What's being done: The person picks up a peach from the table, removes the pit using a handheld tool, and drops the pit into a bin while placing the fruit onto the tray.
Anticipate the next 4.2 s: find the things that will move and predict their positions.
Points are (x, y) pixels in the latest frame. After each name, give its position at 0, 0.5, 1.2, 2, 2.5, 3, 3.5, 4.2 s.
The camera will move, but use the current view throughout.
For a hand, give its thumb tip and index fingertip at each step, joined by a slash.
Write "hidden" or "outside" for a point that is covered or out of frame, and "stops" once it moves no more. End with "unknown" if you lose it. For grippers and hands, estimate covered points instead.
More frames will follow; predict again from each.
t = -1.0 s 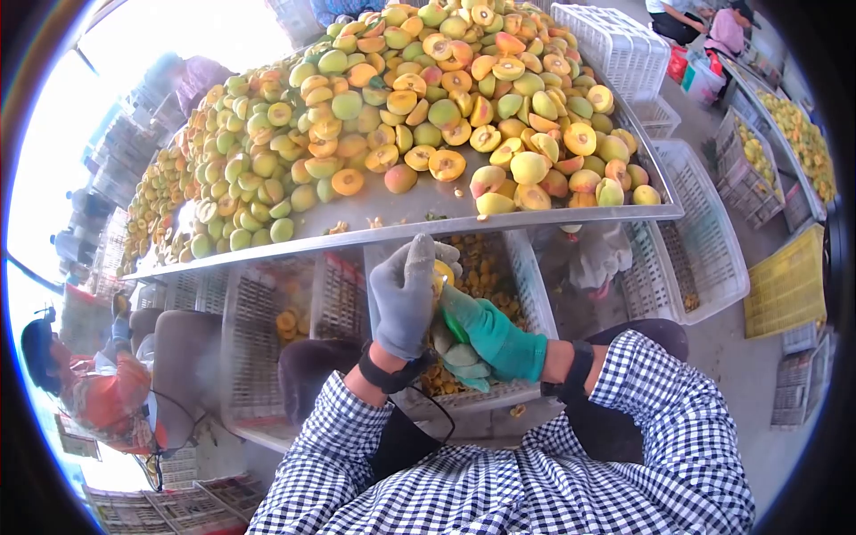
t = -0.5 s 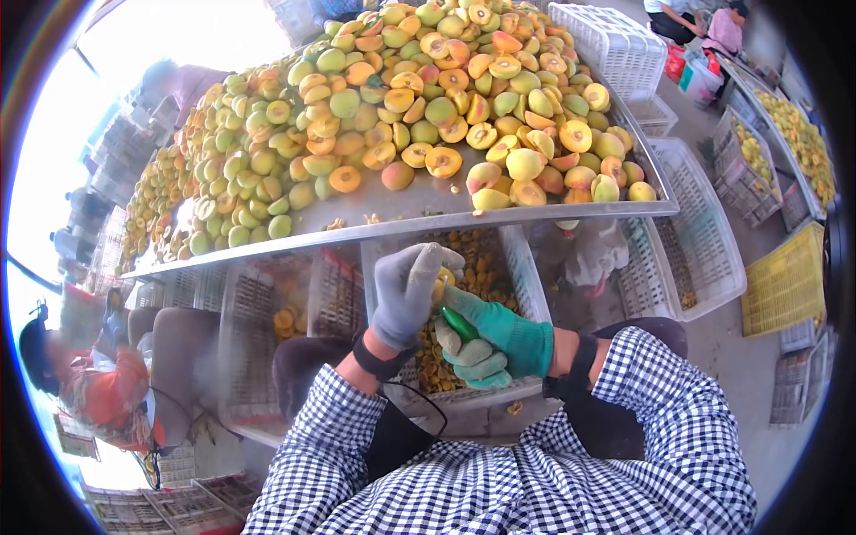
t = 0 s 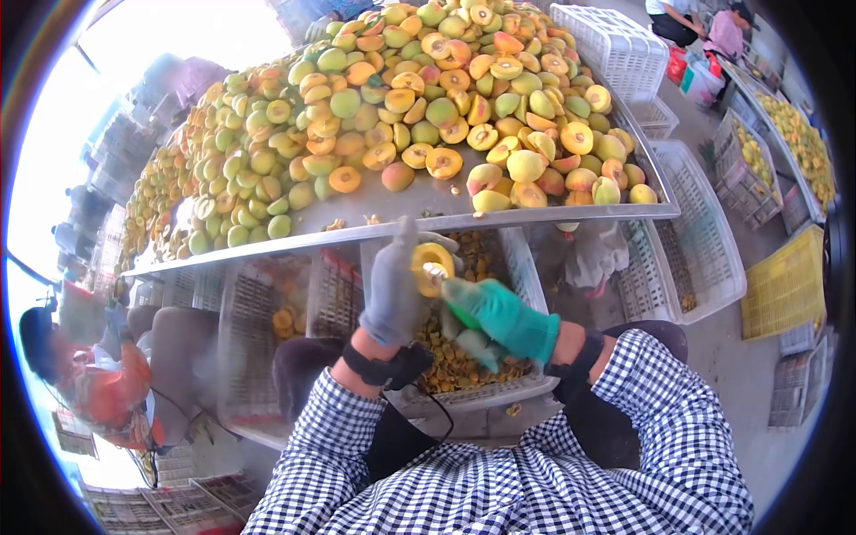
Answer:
green-handled pitting tool: (455, 302) (438, 277) (456, 322) (496, 225) (451, 269) (436, 278) (434, 287) (440, 307)
yellow peach half: (431, 267) (414, 279) (349, 268) hidden hidden hidden hidden hidden
yellow peach half with blush: (484, 179) (484, 179) (484, 179) (449, 202) (435, 260) (425, 266) (429, 260) (435, 265)
left hand: (411, 224)/(445, 247) (405, 240)/(430, 256) (334, 240)/(340, 242) (434, 162)/(459, 174) (424, 215)/(446, 234) (421, 224)/(436, 246) (412, 217)/(436, 244) (416, 215)/(456, 251)
right hand: (454, 281)/(457, 338) (451, 287)/(447, 269) (476, 315)/(477, 310) (497, 243)/(503, 225) (446, 282)/(465, 271) (430, 285)/(435, 284) (431, 276)/(428, 316) (436, 275)/(437, 335)

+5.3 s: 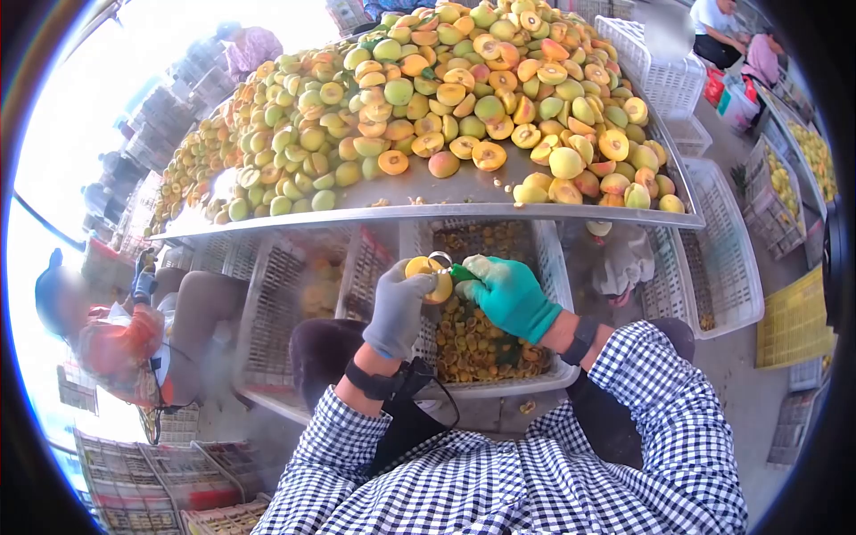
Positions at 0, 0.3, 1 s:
green-handled pitting tool: (459, 272) (489, 302) (547, 202)
yellow peach half with blush: (428, 280) (306, 266) hidden
orange peach half: (490, 155) (490, 155) (507, 162)
left hand: (432, 277)/(437, 265) (320, 270)/(308, 250) (508, 165)/(502, 159)
right hand: (462, 286)/(470, 276) (497, 306)/(500, 299) (542, 224)/(540, 207)

